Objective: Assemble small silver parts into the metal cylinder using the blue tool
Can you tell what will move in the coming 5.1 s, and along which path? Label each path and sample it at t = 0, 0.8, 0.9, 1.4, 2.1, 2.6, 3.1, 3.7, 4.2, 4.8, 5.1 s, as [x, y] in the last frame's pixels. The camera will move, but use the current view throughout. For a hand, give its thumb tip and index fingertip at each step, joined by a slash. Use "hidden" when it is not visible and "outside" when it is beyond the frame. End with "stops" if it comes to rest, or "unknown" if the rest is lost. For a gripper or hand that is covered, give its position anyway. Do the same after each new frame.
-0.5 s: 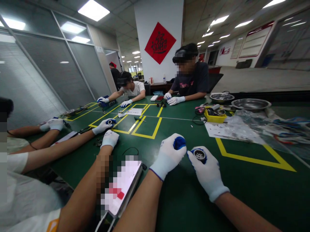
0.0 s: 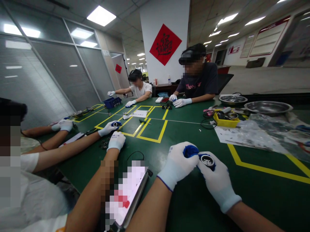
left hand: [195, 156]/[198, 153] [196, 153]/[198, 150] [196, 153]/[197, 150] [195, 151]/[197, 149] [192, 152]/[195, 150] [192, 151]/[194, 148] [191, 151]/[193, 148] [192, 151]/[195, 149] [193, 151]/[193, 149] [196, 157]/[196, 158] [199, 160]/[198, 162]
right hand: [195, 157]/[195, 158] [197, 155]/[195, 152] [196, 155]/[195, 152] [195, 156]/[193, 152] [195, 156]/[192, 153] [193, 155]/[190, 152] [192, 156]/[188, 152] [192, 156]/[189, 153] [194, 155]/[191, 150] [194, 160]/[193, 160] [193, 161]/[193, 162]

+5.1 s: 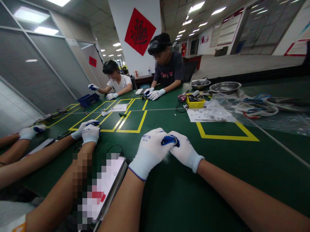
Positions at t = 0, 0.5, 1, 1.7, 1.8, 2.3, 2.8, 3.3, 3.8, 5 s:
metal cylinder with silver rim: [175, 141] [174, 141] [174, 140] [175, 139] [176, 139] [176, 138] [175, 138] [174, 140] [183, 146] [182, 150]
left hand: [171, 142]/[171, 144] [171, 141]/[171, 145] [172, 141]/[172, 143] [166, 135]/[164, 135] [159, 135]/[160, 133] [157, 145]/[163, 142] [156, 142]/[157, 141] [168, 136]/[167, 132] [178, 142]/[177, 136] [179, 152]/[180, 154]
right hand: [167, 144]/[167, 145] [168, 143]/[168, 144] [168, 142]/[170, 144] [168, 140]/[168, 140] [169, 140]/[169, 139] [170, 142]/[169, 140] [169, 142]/[168, 140] [168, 142]/[169, 141] [175, 147]/[176, 147] [172, 150]/[177, 152]

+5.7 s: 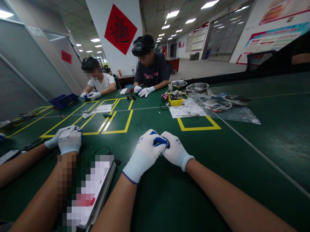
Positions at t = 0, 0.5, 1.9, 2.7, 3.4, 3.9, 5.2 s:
left hand: [163, 144]/[163, 146] [163, 144]/[163, 145] [166, 141]/[172, 137] [169, 145]/[172, 141] [168, 144]/[171, 142] [144, 134]/[147, 124] [152, 141]/[151, 141]

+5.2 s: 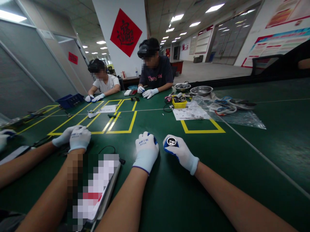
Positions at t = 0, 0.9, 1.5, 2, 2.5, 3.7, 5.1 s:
metal cylinder with silver rim: [171, 142] [172, 142] [173, 141] [173, 141] [174, 139] [184, 134] [173, 139]
left hand: [156, 142]/[154, 142] [159, 131]/[155, 130] [165, 136]/[160, 132] [166, 135]/[163, 132] [161, 130]/[160, 131] [166, 131]/[168, 132] [168, 140]/[166, 136]
right hand: [165, 148]/[166, 148] [163, 141]/[162, 138] [165, 139]/[164, 134] [165, 138]/[164, 136] [166, 138]/[165, 136] [175, 131]/[174, 128] [167, 141]/[168, 141]

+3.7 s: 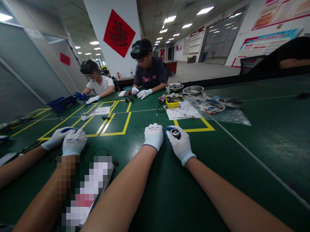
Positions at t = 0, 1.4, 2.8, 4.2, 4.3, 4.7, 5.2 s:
metal cylinder with silver rim: [176, 133] [165, 139] [162, 141] [164, 136] [165, 135] [162, 135] [160, 136]
left hand: [160, 131]/[162, 132] [161, 140]/[159, 136] [160, 142]/[159, 141] [151, 131]/[154, 131] [155, 134]/[157, 132] [163, 142]/[161, 133] [162, 141]/[157, 133]
right hand: [167, 131]/[167, 128] [159, 141]/[161, 141] [159, 143]/[157, 141] [159, 136]/[161, 133] [159, 136]/[161, 132] [160, 141]/[165, 120] [159, 142]/[157, 126]

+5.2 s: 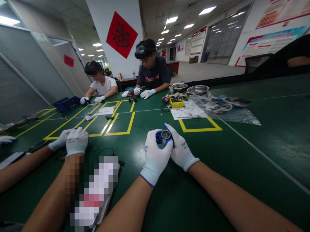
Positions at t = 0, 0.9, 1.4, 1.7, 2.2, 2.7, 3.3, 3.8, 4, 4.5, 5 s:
metal cylinder with silver rim: [166, 135] [162, 135] [161, 132] [162, 133] [162, 134] [162, 133] [159, 133] [160, 134] [158, 134] [162, 134] [162, 132]
left hand: [168, 140]/[163, 132] [165, 139]/[160, 133] [163, 137]/[158, 129] [164, 137]/[160, 129] [163, 139]/[160, 130] [162, 139]/[160, 130] [160, 138]/[158, 129] [161, 137]/[156, 132] [161, 137]/[157, 131] [163, 138]/[158, 132] [163, 137]/[157, 125]
right hand: [164, 141]/[163, 125] [167, 139]/[166, 139] [164, 140]/[159, 137] [164, 139]/[161, 138] [163, 141]/[160, 139] [164, 139]/[164, 141] [162, 140]/[161, 143] [161, 140]/[159, 143] [162, 140]/[159, 143] [163, 139]/[163, 143] [163, 140]/[160, 141]

